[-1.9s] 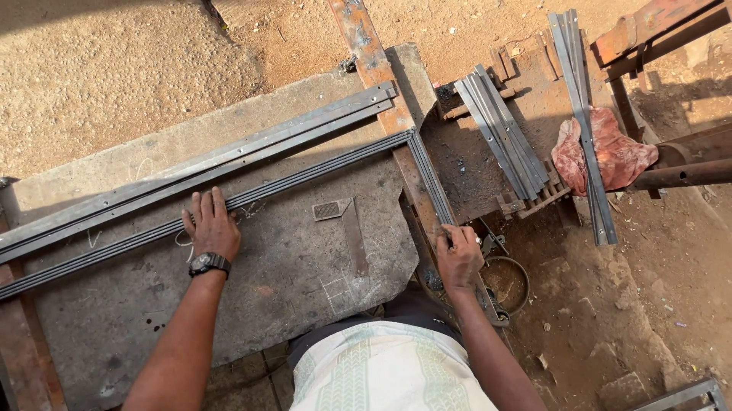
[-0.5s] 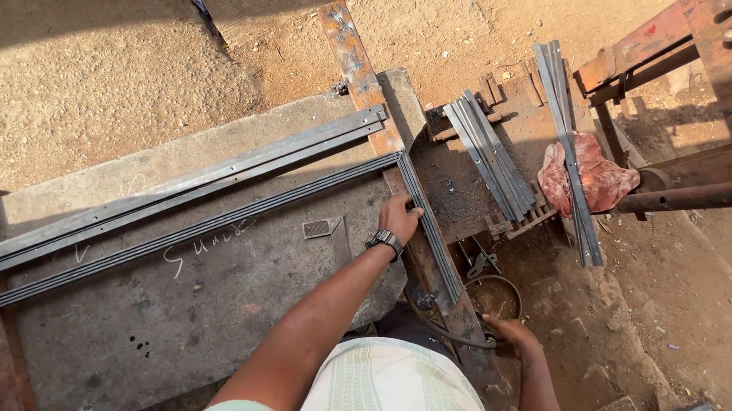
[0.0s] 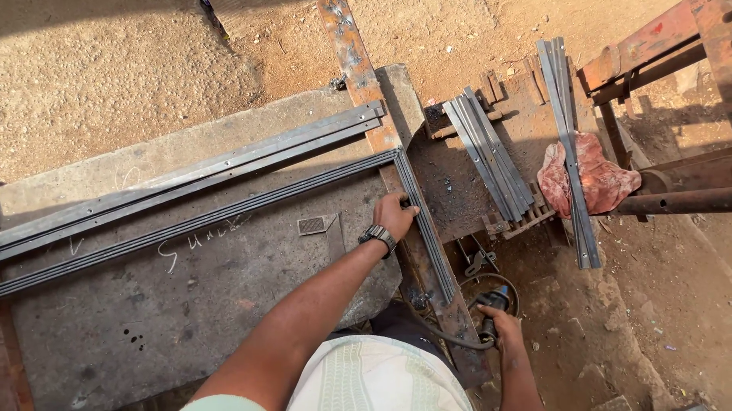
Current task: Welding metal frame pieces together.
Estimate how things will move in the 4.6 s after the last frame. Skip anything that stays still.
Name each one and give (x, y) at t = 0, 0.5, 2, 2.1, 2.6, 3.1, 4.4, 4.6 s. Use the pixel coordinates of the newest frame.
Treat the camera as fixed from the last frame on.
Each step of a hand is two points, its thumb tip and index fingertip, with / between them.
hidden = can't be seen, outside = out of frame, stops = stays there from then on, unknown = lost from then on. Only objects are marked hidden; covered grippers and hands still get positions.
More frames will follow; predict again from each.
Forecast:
blue and black welding electrode holder: (493, 309) (560, 346) (458, 265) (458, 264) (457, 265) (457, 265) (548, 313) (546, 337)
right hand: (481, 308)/(485, 314) (533, 356)/(549, 349) (432, 304)/(469, 265) (432, 304)/(469, 264) (431, 304)/(465, 264) (432, 303)/(467, 265) (528, 300)/(545, 294) (542, 320)/(540, 322)

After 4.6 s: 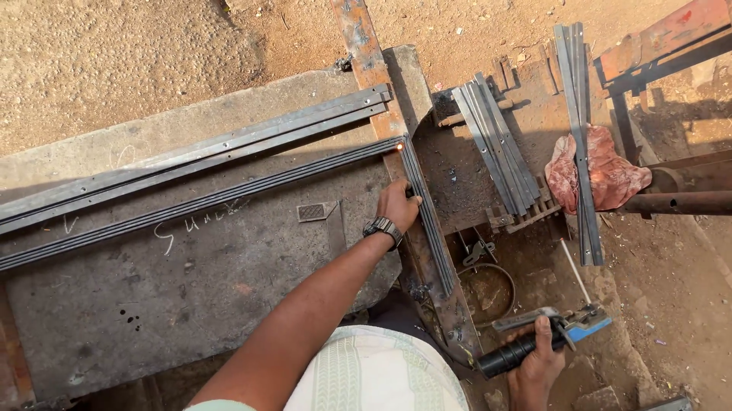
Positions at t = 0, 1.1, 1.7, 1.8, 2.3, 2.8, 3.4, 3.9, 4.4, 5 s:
blue and black welding electrode holder: (546, 337) (465, 318) stops
long flat steel bar: hidden (179, 157) (168, 163) (164, 166) (162, 214) (164, 217) (165, 213) (171, 210) stops
short flat steel bar: hidden hidden hidden hidden hidden hidden hidden (476, 138) (482, 138) (412, 204)
left hand: (418, 197)/(410, 188) (205, 144)/(195, 132) (175, 163)/(167, 160) (170, 168)/(168, 165) (168, 215)/(176, 211) (184, 220)/(180, 219) (192, 217)/(185, 197) (193, 212)/(184, 193) (186, 216)/(180, 193) (180, 210)/(183, 188)
right hand: (541, 317)/(538, 319) (507, 323)/(503, 331) (404, 214)/(418, 193) (347, 203)/(362, 176) (332, 164)/(327, 177) (330, 161)/(328, 174) (330, 160)/(331, 175) (483, 187)/(495, 184) (499, 183)/(510, 173) (423, 248)/(430, 226)

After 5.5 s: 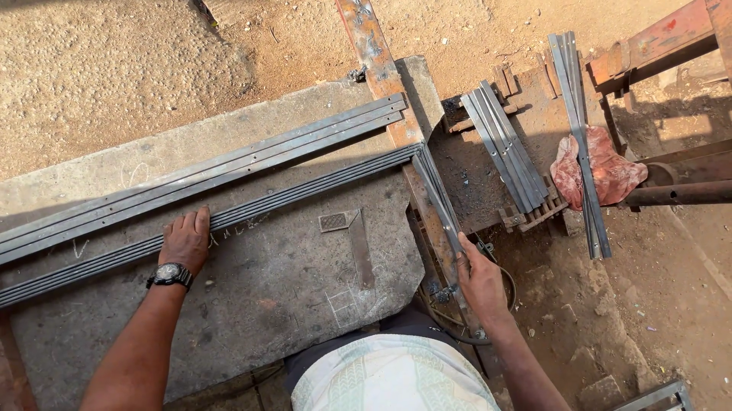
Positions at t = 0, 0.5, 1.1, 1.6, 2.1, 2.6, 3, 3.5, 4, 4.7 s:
blue and black welding electrode holder: (501, 314) (501, 314) (501, 314) (501, 314) (501, 314) (501, 314) (501, 314) (501, 314) (500, 312) (506, 292)
left hand: (200, 231)/(204, 208) (200, 231)/(204, 208) (204, 227)/(206, 204) (207, 226)/(212, 206) (208, 224)/(210, 210) (207, 224)/(210, 210) (210, 227)/(211, 207) (442, 205)/(430, 199) (438, 206)/(432, 206) (438, 212)/(429, 208)
right hand: (458, 259)/(461, 237) (462, 254)/(467, 232) (463, 256)/(461, 249) (464, 266)/(479, 248) (452, 266)/(459, 256) (453, 256)/(459, 251) (445, 253)/(451, 259) (449, 253)/(456, 254) (511, 296)/(509, 314) (497, 285)/(502, 284)

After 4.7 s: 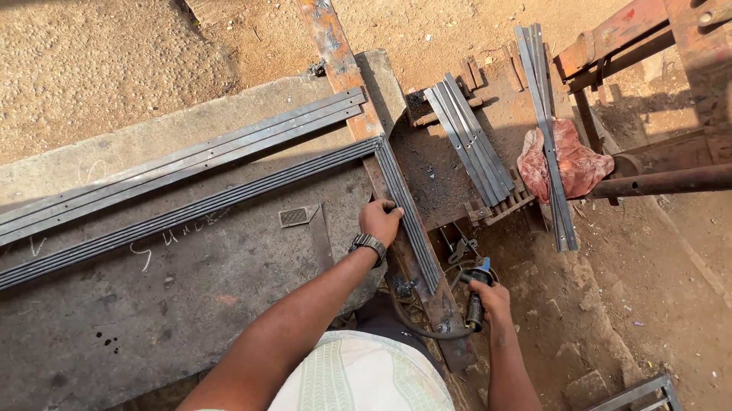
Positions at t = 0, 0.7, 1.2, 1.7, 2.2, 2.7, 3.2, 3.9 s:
blue and black welding electrode holder: (478, 292) (554, 346) (444, 267) (440, 254) (438, 254) (438, 253) (439, 254) (520, 282)
right hand: (471, 285)/(477, 284) (562, 365)/(564, 324) (416, 296)/(462, 252) (412, 282)/(455, 239) (411, 283)/(453, 239) (411, 282)/(452, 238) (412, 282)/(451, 238) (479, 279)/(537, 265)

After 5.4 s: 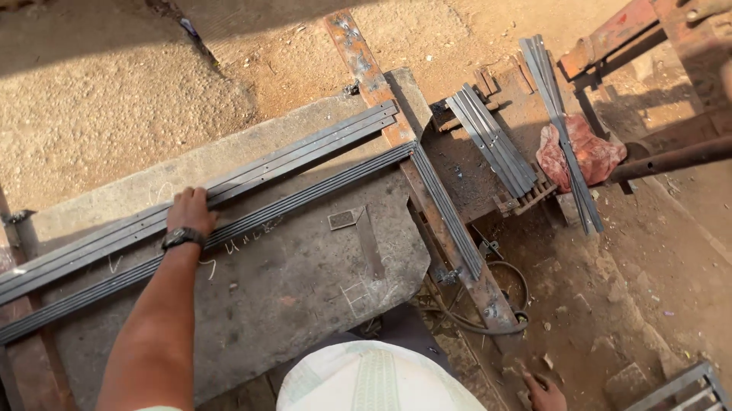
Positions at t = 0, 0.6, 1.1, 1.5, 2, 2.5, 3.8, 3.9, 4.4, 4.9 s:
long flat steel bar: (192, 209) (176, 218) (199, 253) (196, 259) (201, 258) (202, 261) (222, 244) (236, 232) (248, 223) (243, 228)
short flat steel bar: hidden hidden hidden hidden hidden hidden hidden hidden (479, 135) (488, 161)
left hand: (217, 214)/(203, 197) (192, 218)/(191, 214) (207, 254)/(206, 249) (213, 256)/(212, 250) (216, 251)/(209, 252) (238, 252)/(222, 222) (251, 236)/(238, 213) (278, 222)/(264, 200) (324, 200)/(313, 183) (327, 197)/(318, 181)
right hand: (525, 371)/(537, 379) outside outside/(479, 408) outside/(479, 409) outside (479, 410)/(486, 402) (519, 267)/(525, 253) (515, 232)/(522, 218) (501, 171)/(510, 165) (502, 198)/(498, 200)

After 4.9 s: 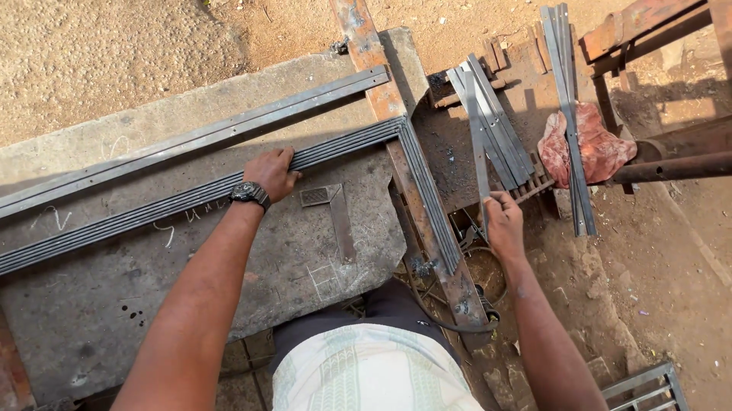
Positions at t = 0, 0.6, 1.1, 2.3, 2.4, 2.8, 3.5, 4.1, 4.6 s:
short flat steel bar: (478, 154) (470, 180) (427, 203) (421, 205) (419, 206) (423, 199) (445, 169) (419, 203) (419, 200)
left hand: (299, 174)/(290, 156) (293, 171)/(281, 157) (297, 170)/(285, 155) (426, 199)/(413, 195) (423, 200)/(412, 191) (425, 196)/(415, 185) (332, 159)/(310, 135) (321, 171)/(296, 159) (392, 196)/(377, 169)
right hand: (487, 197)/(483, 198) (467, 253)/(469, 237) (441, 261)/(446, 250) (432, 251)/(434, 238) (431, 253)/(432, 238) (435, 253)/(435, 239) (460, 221)/(462, 214) (429, 247)/(428, 237) (427, 245)/(427, 234)

